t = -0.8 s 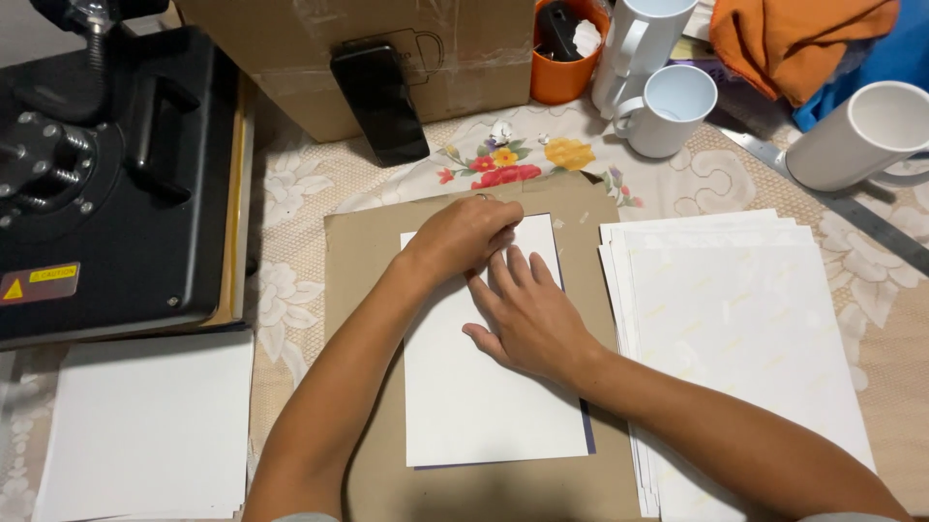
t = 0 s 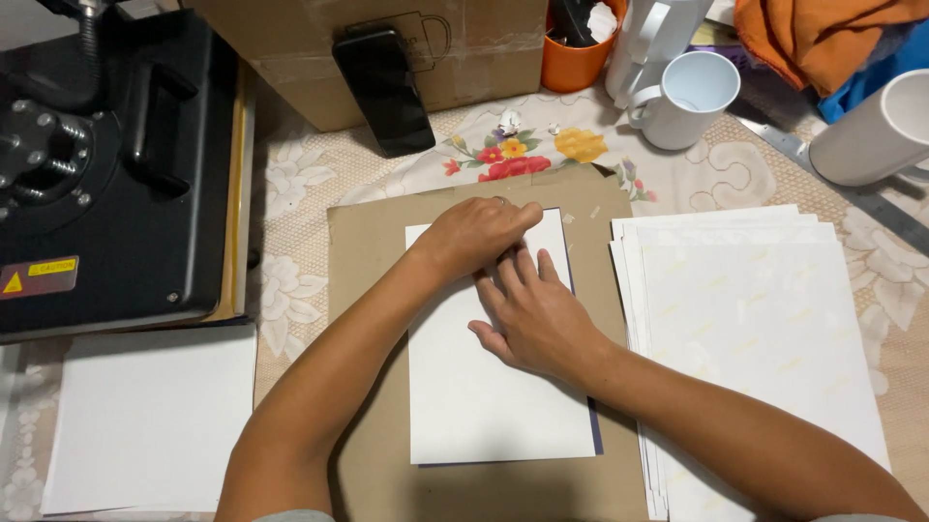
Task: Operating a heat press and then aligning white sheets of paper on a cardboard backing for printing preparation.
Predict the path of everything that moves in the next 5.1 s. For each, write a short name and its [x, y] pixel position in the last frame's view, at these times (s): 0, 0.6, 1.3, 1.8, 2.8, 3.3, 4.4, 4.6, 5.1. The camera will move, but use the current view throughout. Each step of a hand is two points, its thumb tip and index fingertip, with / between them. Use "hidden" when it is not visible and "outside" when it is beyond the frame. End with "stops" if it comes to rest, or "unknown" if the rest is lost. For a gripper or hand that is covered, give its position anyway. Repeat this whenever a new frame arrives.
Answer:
left hand: [517, 230]/[533, 222] [516, 230]/[536, 209] [514, 229]/[526, 214] [520, 228]/[526, 207] [519, 225]/[518, 205] [522, 221]/[533, 198] [520, 223]/[522, 211] stops

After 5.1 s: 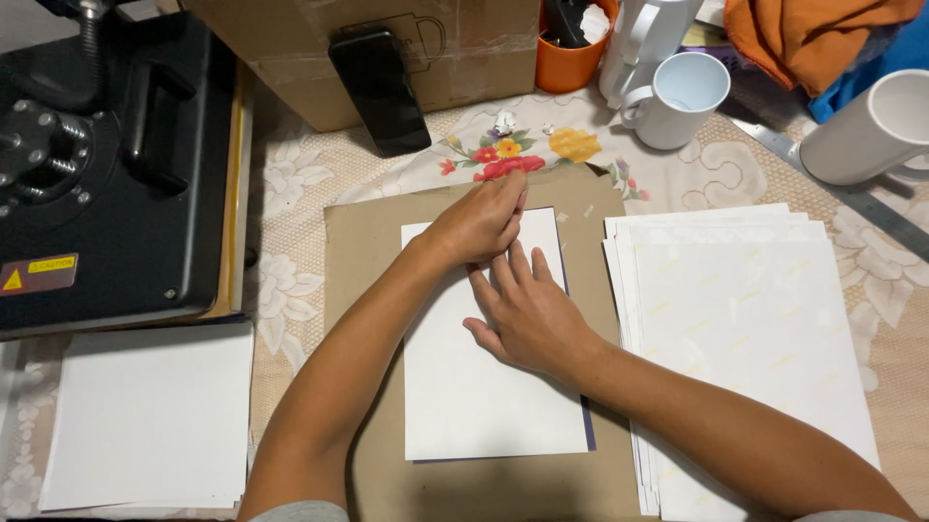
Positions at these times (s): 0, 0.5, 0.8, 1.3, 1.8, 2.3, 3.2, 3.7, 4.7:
small strip of clear tape: [524, 177] [523, 172] [523, 170] [521, 167] [521, 161] [525, 155] [526, 151] [500, 84] [495, 95]
left hand: [516, 220]/[516, 209] [516, 214]/[515, 204] [515, 211]/[515, 203] [514, 204]/[516, 197] [515, 198]/[516, 192] [519, 197]/[521, 187] [516, 190]/[519, 182] [497, 127]/[496, 120] [511, 151]/[498, 123]

